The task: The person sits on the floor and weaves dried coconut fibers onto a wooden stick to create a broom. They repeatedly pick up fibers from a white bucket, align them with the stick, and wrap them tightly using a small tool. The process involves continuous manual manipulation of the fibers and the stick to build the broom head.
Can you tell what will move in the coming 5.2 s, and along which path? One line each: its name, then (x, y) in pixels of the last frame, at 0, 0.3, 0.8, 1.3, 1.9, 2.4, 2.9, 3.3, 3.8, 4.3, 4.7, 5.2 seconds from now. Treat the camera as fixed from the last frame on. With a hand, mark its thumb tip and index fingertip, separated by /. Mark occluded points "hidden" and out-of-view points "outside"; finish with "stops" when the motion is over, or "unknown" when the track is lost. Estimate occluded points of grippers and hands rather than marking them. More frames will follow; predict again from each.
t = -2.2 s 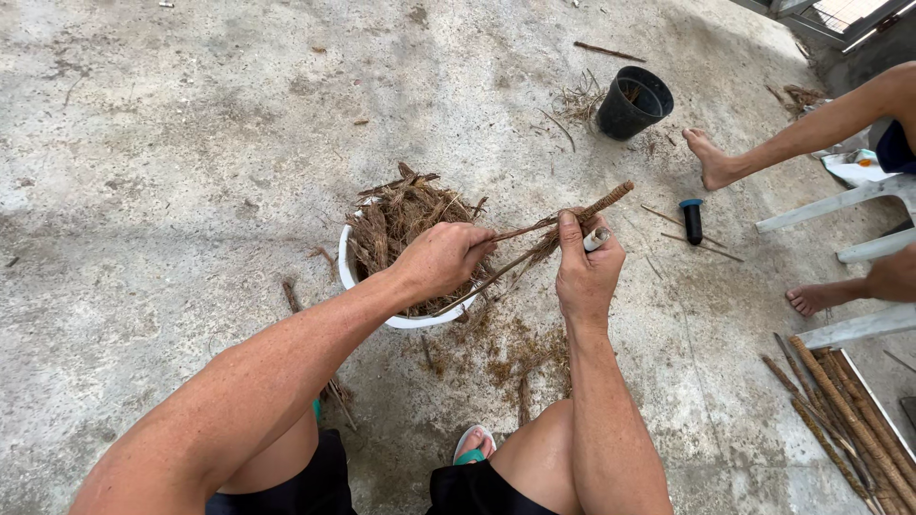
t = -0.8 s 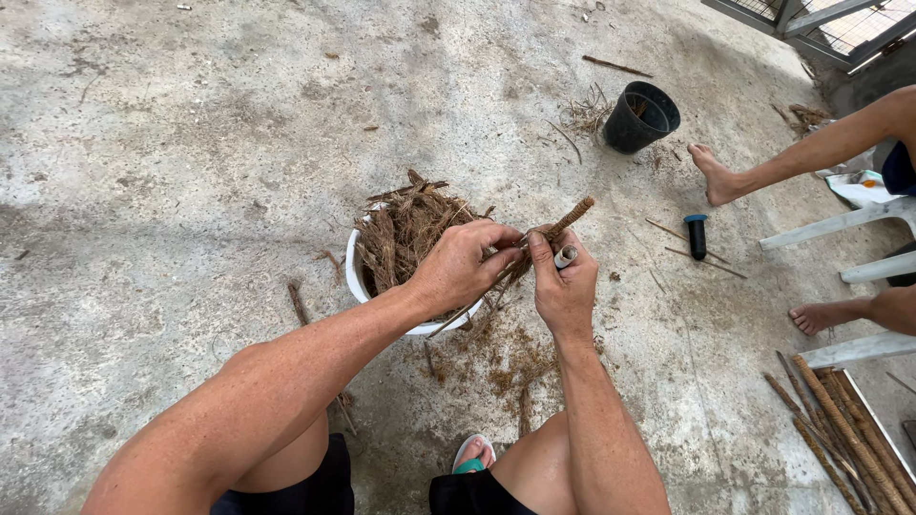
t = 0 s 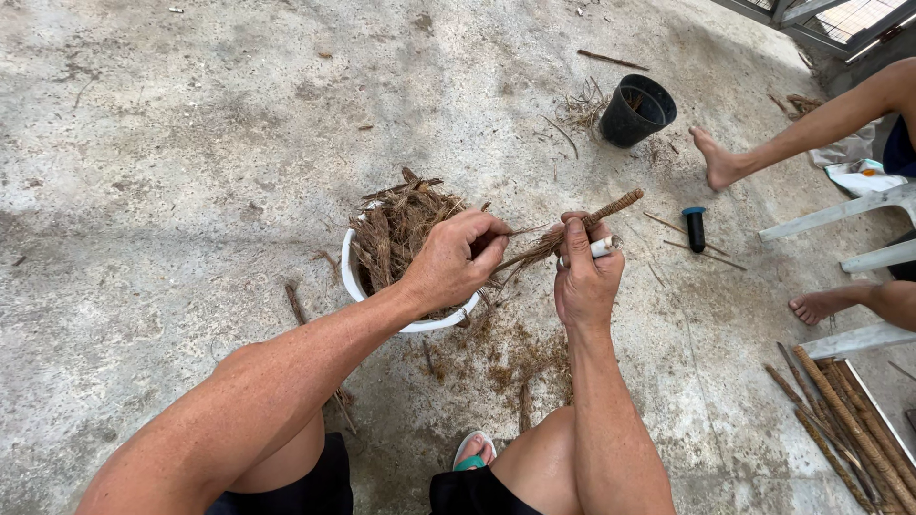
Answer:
wooden stick wrapped in coconut fiber: (541, 249) (537, 250) (533, 251) (513, 265) (509, 263) (507, 262) (507, 262) (506, 267) (503, 269) stops
small white tube thread spool: (600, 248) (597, 248) (591, 250) (558, 254) (562, 253) (557, 255) (572, 250) (578, 248) (577, 250) (571, 253) stops
left hand: (501, 243)/(505, 239) (506, 244)/(508, 238) (491, 249)/(487, 242) (484, 261)/(480, 259) (487, 257)/(482, 256) (496, 262)/(492, 264) (493, 260)/(508, 252) (501, 262)/(512, 255) (507, 267)/(510, 264) stops
right hand: (573, 223)/(566, 219) (571, 227)/(561, 220) (558, 228)/(551, 225) (525, 237)/(522, 233) (526, 236)/(521, 232) (520, 238)/(517, 233) (537, 231)/(530, 227) (543, 234)/(536, 225) (543, 236)/(535, 227) (540, 240)/(531, 232) stops

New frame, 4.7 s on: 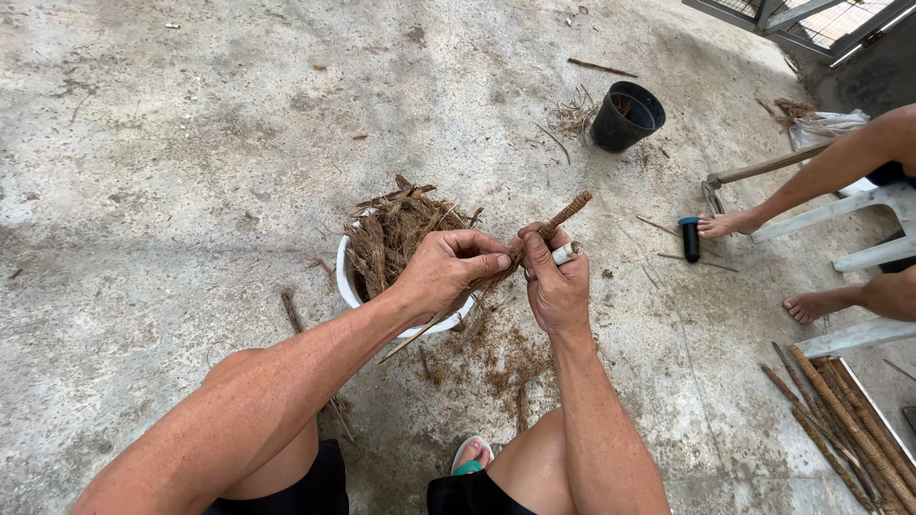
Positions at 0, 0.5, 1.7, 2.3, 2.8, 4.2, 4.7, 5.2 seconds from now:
wooden stick wrapped in coconut fiber: (495, 272) (496, 272) (493, 273) (501, 267) (512, 263) (530, 258) (520, 255) (504, 247)
small white tube thread spool: (565, 253) (564, 254) (563, 252) (569, 256) (587, 263) (612, 286) (609, 288) (581, 290)
left hand: (504, 265)/(507, 261) (507, 263)/(508, 260) (506, 261)/(504, 262) (514, 259)/(521, 266) (528, 254)/(537, 262) (539, 256)/(551, 224) (550, 260)/(568, 241) (537, 251)/(551, 239)
right hand: (534, 242)/(523, 234) (532, 240)/(523, 232) (532, 240)/(522, 233) (536, 240)/(526, 235) (555, 251)/(538, 233) (580, 262)/(572, 248) (576, 262)/(574, 242) (543, 276)/(556, 281)

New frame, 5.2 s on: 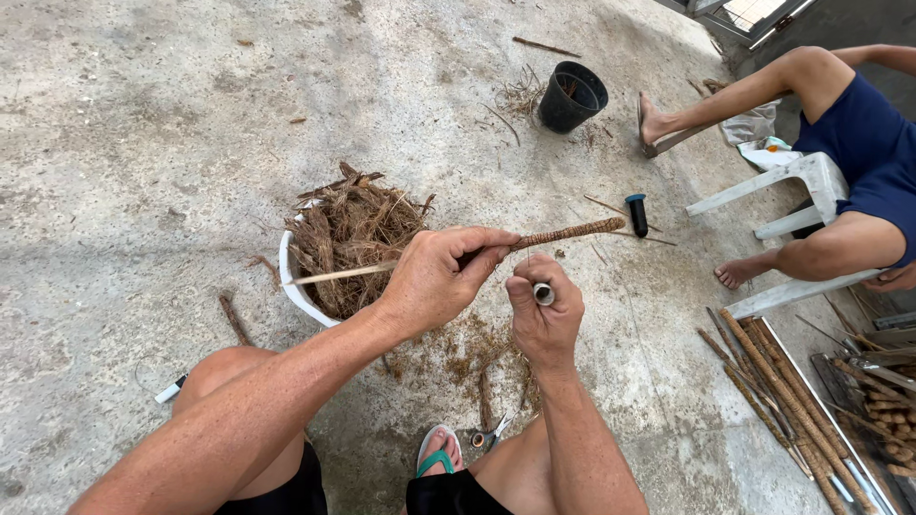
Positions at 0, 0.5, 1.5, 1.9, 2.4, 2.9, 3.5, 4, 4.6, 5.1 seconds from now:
wooden stick wrapped in coconut fiber: (465, 252) (385, 240) (424, 259) (368, 263) (405, 293) (412, 267) (368, 260) (407, 293) (424, 259) (400, 253)
small white tube thread spool: (544, 293) (488, 335) (513, 285) (477, 331) (532, 294) (506, 300) (464, 361) (542, 290) (515, 279) (460, 337)
left hand: (499, 256)/(513, 242) (463, 253)/(469, 253) (462, 262)/(476, 251) (448, 272)/(454, 276) (453, 329)/(468, 331) (458, 264)/(469, 253) (445, 259)/(444, 265) (457, 330)/(460, 333) (463, 269)/(460, 255) (450, 258)/(453, 254)
right hand: (506, 280)/(518, 284) (473, 312)/(492, 322) (481, 283)/(486, 302) (465, 314)/(476, 317) (493, 315)/(519, 311) (473, 290)/(480, 306) (455, 333)/(469, 337) (496, 296)/(528, 305) (488, 271)/(492, 294) (458, 322)/(465, 321)

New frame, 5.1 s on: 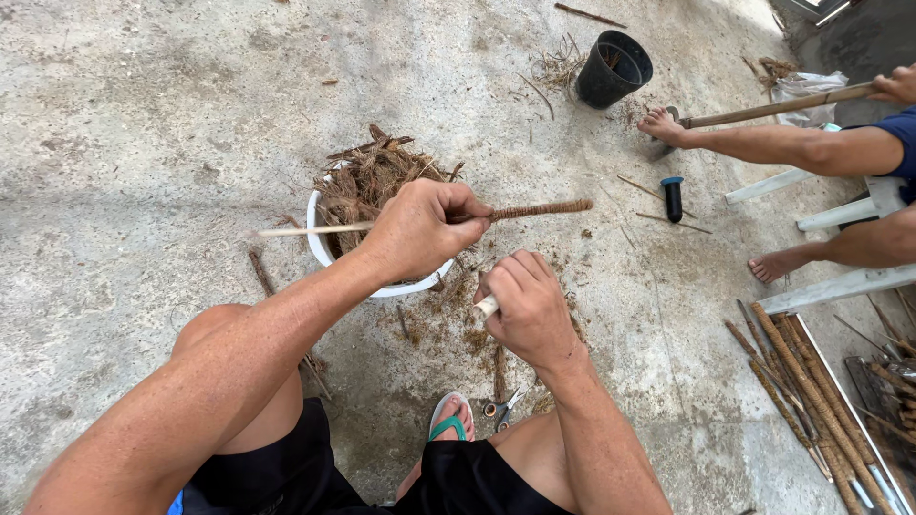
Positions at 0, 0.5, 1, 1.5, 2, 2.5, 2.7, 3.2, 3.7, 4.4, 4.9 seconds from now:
wooden stick wrapped in coconut fiber: (432, 219) (405, 231) (443, 255) (470, 239) (418, 229) (421, 238) (431, 253) (477, 250) (464, 234) (439, 217) (415, 210)
small white tube thread spool: (487, 308) (505, 325) (567, 272) (548, 267) (493, 304) (535, 294) (554, 276) (550, 270) (545, 263) (524, 297) (520, 316)
left hand: (483, 226)/(486, 223) (475, 264)/(474, 272) (486, 304)/(493, 304) (504, 244)/(507, 241) (484, 237)/(487, 236) (477, 276)/(475, 282) (479, 303)/(482, 303) (506, 270)/(510, 256) (499, 246)/(506, 236) (488, 222)/(487, 217) (482, 232)/(480, 226)
right hand: (485, 293)/(493, 292) (492, 286)/(507, 299) (520, 279)/(548, 281) (520, 255)/(514, 266) (480, 292)/(495, 292) (503, 279)/(525, 287) (511, 290)/(539, 291) (533, 260)/(527, 261) (518, 255)/(516, 262) (495, 274)/(518, 299) (501, 285)/(524, 305)

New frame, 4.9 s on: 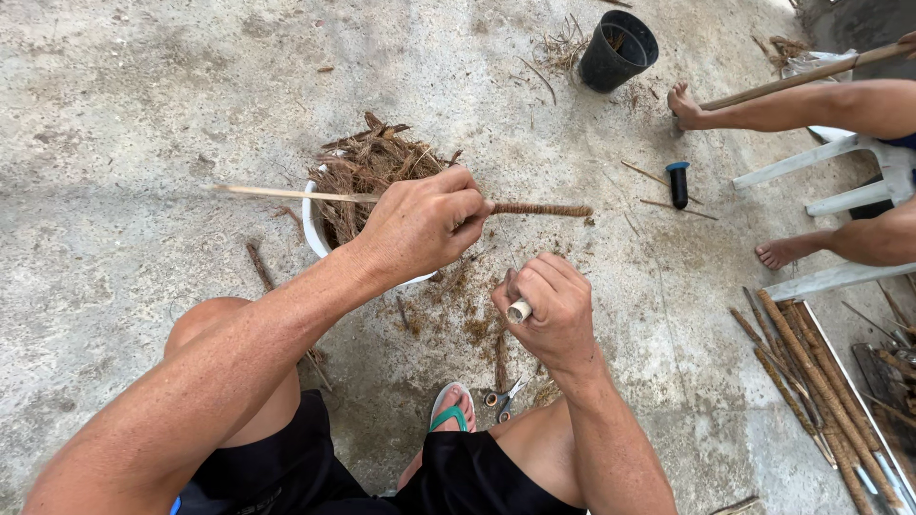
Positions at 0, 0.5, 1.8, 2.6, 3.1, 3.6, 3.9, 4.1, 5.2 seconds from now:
wooden stick wrapped in coconut fiber: (412, 202) (412, 234) (407, 238) (432, 249) (414, 213) (383, 214) (412, 236) (426, 249) (403, 230)
small white tube thread spool: (520, 310) (541, 300) (556, 301) (557, 264) (514, 269) (487, 313) (541, 297) (566, 271) (496, 305)
left hand: (481, 224)/(479, 218) (458, 278)/(454, 280) (457, 290)/(457, 291) (485, 300)/(482, 297) (475, 218)/(476, 213) (473, 230)/(468, 232) (472, 279)/(470, 284) (471, 307)/(469, 304) (477, 253)/(472, 254)
right hand: (501, 278)/(524, 299) (510, 271)/(538, 289) (516, 276)/(546, 293) (518, 274)/(537, 284) (481, 254)/(497, 272) (485, 292)/(493, 293) (505, 277)/(530, 294) (517, 280)/(550, 285) (492, 288)/(500, 285)

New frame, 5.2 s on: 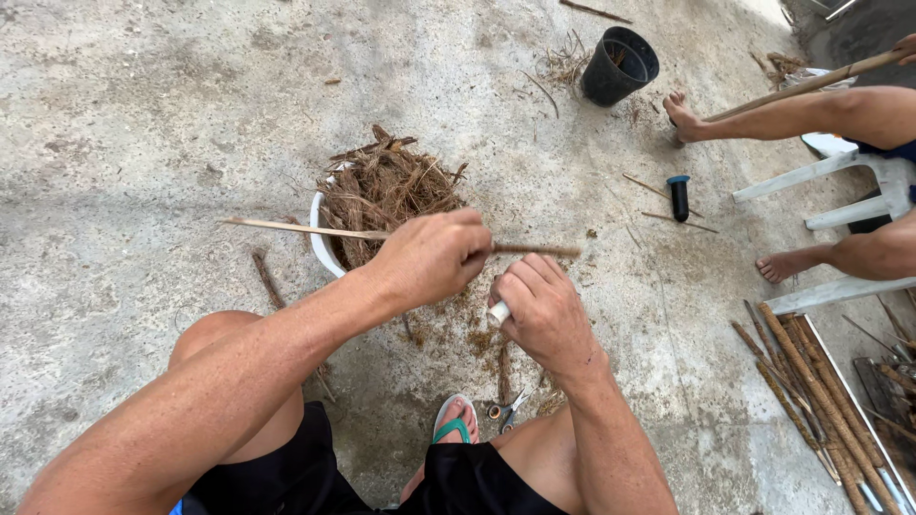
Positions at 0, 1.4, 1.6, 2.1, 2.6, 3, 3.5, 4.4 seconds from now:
wooden stick wrapped in coconut fiber: (408, 237) (509, 253) (514, 257) (517, 255) (522, 263) (521, 262) (514, 266) (465, 223)
small white tube thread spool: (499, 312) (577, 264) (581, 266) (578, 266) (585, 270) (583, 272) (580, 275) (533, 293)
left hand: (480, 260)/(475, 261) (505, 246)/(511, 246) (505, 230)/(515, 246) (519, 258)/(532, 265) (515, 269)/(534, 267) (512, 271)/(529, 265) (517, 270)/(528, 273) (497, 224)/(504, 215)
right hand: (496, 295)/(504, 292) (537, 249)/(528, 235) (537, 255)/(531, 240) (537, 255)/(527, 243) (543, 260)/(533, 249) (541, 264)/(531, 250) (538, 268)/(530, 249) (501, 271)/(524, 296)

